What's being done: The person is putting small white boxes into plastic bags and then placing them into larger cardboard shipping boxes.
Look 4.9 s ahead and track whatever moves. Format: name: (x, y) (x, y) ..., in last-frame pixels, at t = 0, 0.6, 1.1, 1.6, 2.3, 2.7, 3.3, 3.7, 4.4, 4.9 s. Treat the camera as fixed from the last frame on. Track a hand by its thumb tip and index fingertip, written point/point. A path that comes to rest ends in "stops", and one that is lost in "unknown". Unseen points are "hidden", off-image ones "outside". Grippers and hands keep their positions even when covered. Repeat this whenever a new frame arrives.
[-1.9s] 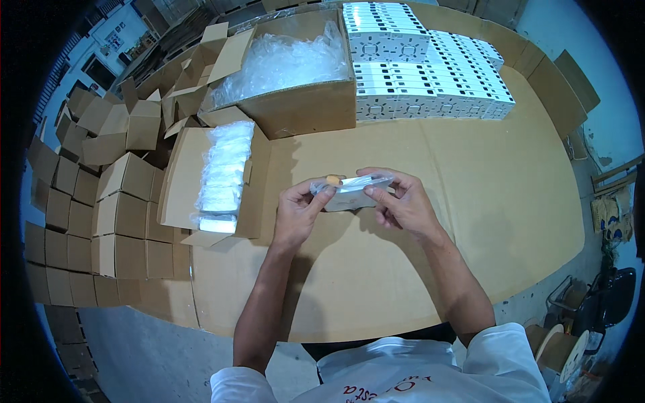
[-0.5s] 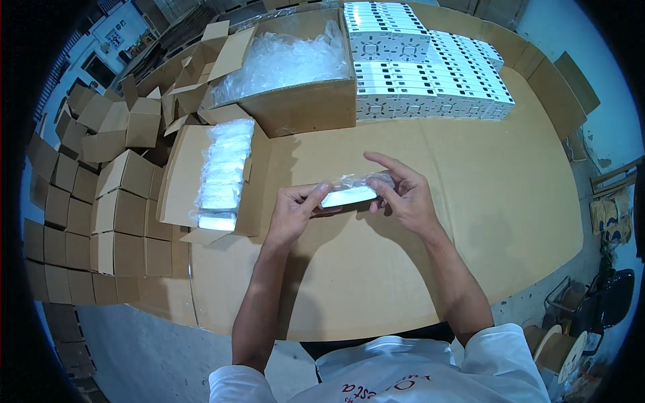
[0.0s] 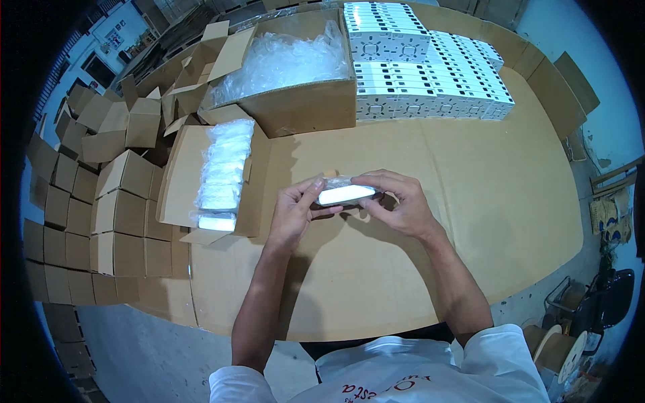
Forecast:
small white box in a plastic bag: (347, 192) (340, 200) (293, 228) (172, 224) (168, 250) (175, 232) (160, 249) (158, 247) (165, 249) hidden
left hand: (319, 179)/(333, 180) (334, 211)/(335, 193) (289, 242)/(285, 211) (281, 238)/(280, 212) (277, 242)/(277, 222) (283, 236)/(285, 219) (284, 233)/(286, 208) (289, 231)/(289, 204) (293, 232)/(289, 206) (283, 277)/(277, 253)
right hand: (369, 200)/(357, 184) (359, 207)/(354, 192) (312, 230)/(301, 217) (184, 240)/(183, 228) (186, 258)/(179, 245) (187, 242)/(189, 229) (180, 254)/(156, 238) (170, 249)/(153, 239) (172, 283)/(170, 242) (175, 291)/(173, 254)

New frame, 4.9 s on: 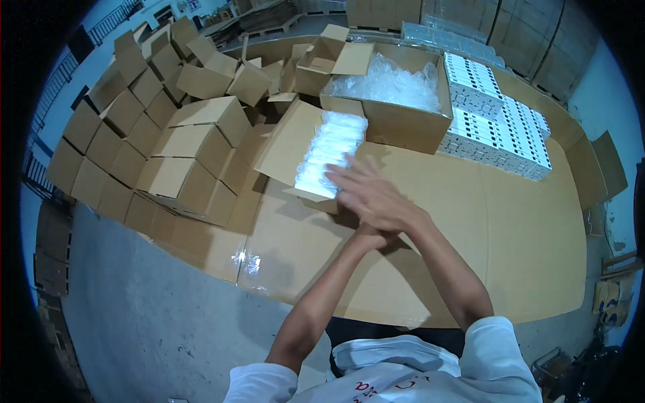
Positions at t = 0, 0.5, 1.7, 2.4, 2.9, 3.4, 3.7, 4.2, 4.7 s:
cardboard carton filled with bagged boxes: (328, 159) (328, 159) (425, 248) (425, 249) (424, 251) (424, 251) (422, 252) (431, 248) (430, 246)
left hand: (406, 226)/(408, 206) (373, 204)/(326, 183) (431, 268)/(416, 230) (442, 248)/(438, 224) (442, 224)/(445, 203) (442, 210)/(435, 167) (441, 238)/(427, 204) (442, 251)/(437, 235) (446, 250)/(442, 235)
right hand: (347, 196)/(341, 170) (509, 247)/(501, 235) (494, 268)/(511, 248) (493, 254)/(499, 239) (486, 259)/(493, 242) (477, 277)/(481, 260) (475, 281)/(475, 264) (505, 268)/(516, 256) (505, 262)/(510, 254)

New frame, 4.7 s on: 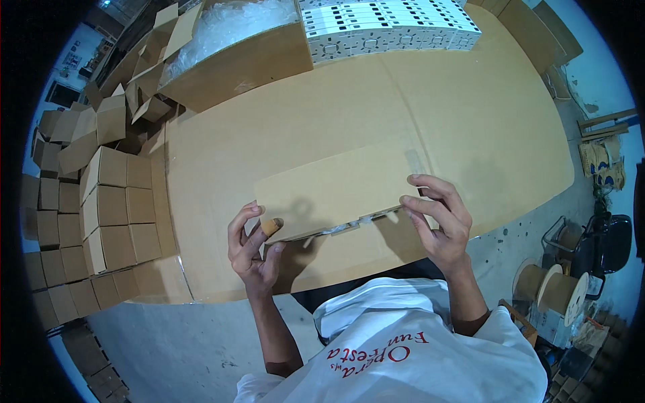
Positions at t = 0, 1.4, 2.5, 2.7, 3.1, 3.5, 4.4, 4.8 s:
cardboard carton filled with bagged boxes: (339, 192) (336, 191) (333, 193) (336, 193) (337, 195) (329, 196) (261, 190) (110, 162)
left hand: (286, 240)/(274, 221) (335, 235)/(321, 231) (328, 232)/(318, 233) (327, 234)/(318, 232) (313, 238)/(305, 216) (302, 237)/(295, 220) (211, 328)/(191, 318) (193, 340)/(182, 334)
right hand: (406, 210)/(405, 199) (360, 236)/(357, 231) (350, 227)/(349, 218) (352, 229)/(353, 219) (361, 224)/(368, 207) (349, 225)/(356, 208) (227, 284)/(212, 225) (78, 269)/(57, 232)

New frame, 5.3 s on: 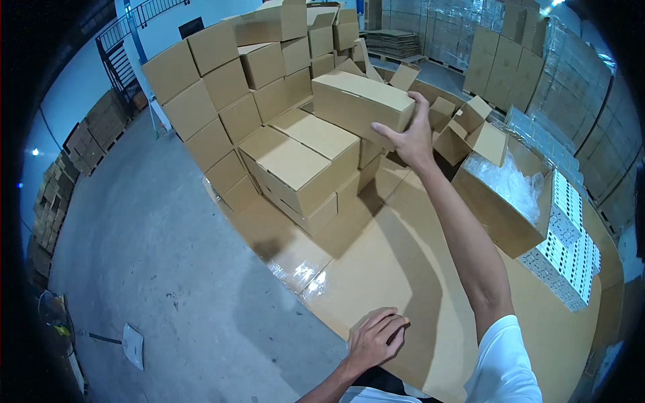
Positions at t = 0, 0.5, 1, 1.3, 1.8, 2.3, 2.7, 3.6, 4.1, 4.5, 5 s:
cardboard carton filled with bagged boxes: (363, 106) (341, 96) (338, 95) (337, 94) (344, 85) stops
empty open cardboard carton: (462, 132) (462, 132) (462, 132) (462, 132) (462, 132) (462, 132) (477, 125) (484, 243) (482, 304) (502, 294) (476, 284)
left hand: (401, 329)/(403, 321) (404, 321)/(407, 314) (410, 315)/(412, 308) (416, 316)/(418, 310) (436, 321)/(438, 313) (518, 179)/(507, 166) (514, 133)/(501, 128) (533, 215)/(530, 208) (520, 270)/(519, 262) (499, 255)/(487, 227) (446, 309)/(442, 300)
right hand: (375, 125)/(410, 94) (357, 114)/(392, 83) (367, 123)/(392, 82) (372, 122)/(398, 81) (427, 165)/(446, 123) (515, 345)/(524, 326) (534, 353)/(540, 343) (542, 338)/(545, 326) (498, 359)/(511, 337) (512, 322)/(518, 313) (516, 294)/(516, 295)

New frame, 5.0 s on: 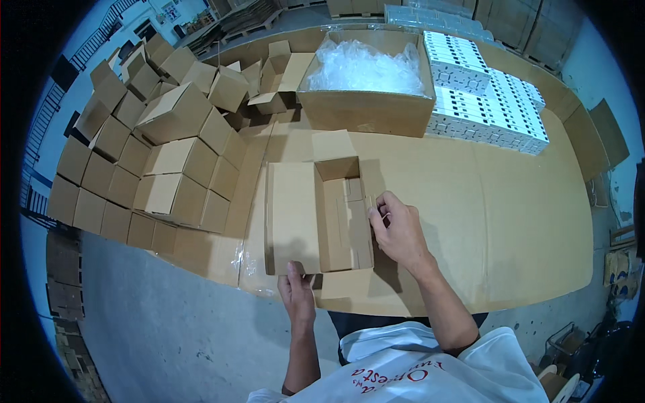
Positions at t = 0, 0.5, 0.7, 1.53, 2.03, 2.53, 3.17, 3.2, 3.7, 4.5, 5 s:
empty open cardboard carton: (341, 215) (320, 176) (323, 171) (317, 149) stops
small white box with red logo: hidden hidden hidden hidden hidden hidden (565, 96) (565, 96) (555, 91) (581, 126) (534, 163)
left hand: (289, 264)/(295, 254) (264, 204)/(281, 210) (266, 194)/(282, 205) (285, 152)/(293, 168) (286, 195)/(285, 186) (525, 248)/(528, 225) (566, 222)/(567, 204) (566, 221)/(567, 204) (556, 212)/(558, 195) (546, 226)/(551, 207) (498, 174)/(502, 178)
right hand: (372, 210)/(379, 209) (349, 167)/(356, 160) (346, 142)/(354, 115) (365, 118)/(374, 103) (447, 188)/(444, 164) (548, 198)/(550, 188) (572, 102)/(570, 93) (571, 101)/(568, 91) (558, 101)/(556, 91) (583, 131)/(586, 126) (541, 178)/(548, 166)

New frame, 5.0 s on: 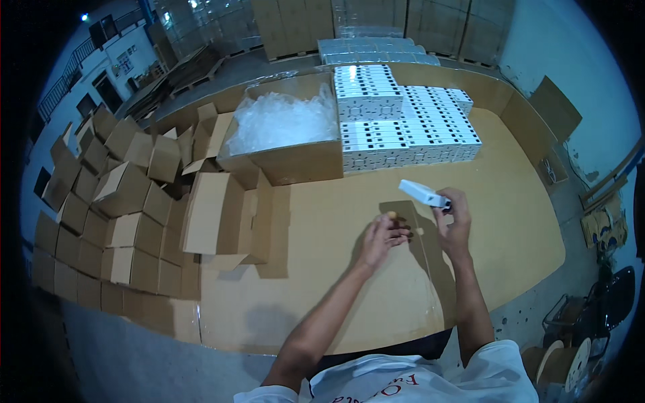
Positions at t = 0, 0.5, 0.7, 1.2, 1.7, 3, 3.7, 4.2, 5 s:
small white box with red logo: (423, 194) (349, 218) (338, 210) (344, 204) stops
clear plastic bag: hidden hidden hidden hidden hidden hidden (304, 102) (312, 114) (368, 231)
left hand: (385, 217)/(396, 217) (326, 220)/(323, 209) (318, 210)/(313, 198) (324, 213)/(317, 197) (321, 212)/(312, 193) (316, 216)/(302, 197) (288, 195)/(297, 193) (287, 194)/(295, 192) (358, 232)/(356, 216)
right hand: (437, 206)/(441, 192) (359, 239)/(359, 229) (350, 228)/(352, 217) (354, 212)/(361, 201) (343, 212)/(354, 195) (312, 128)/(308, 127) (314, 100)/(309, 96) (319, 108)/(317, 103) (387, 226)/(386, 217)

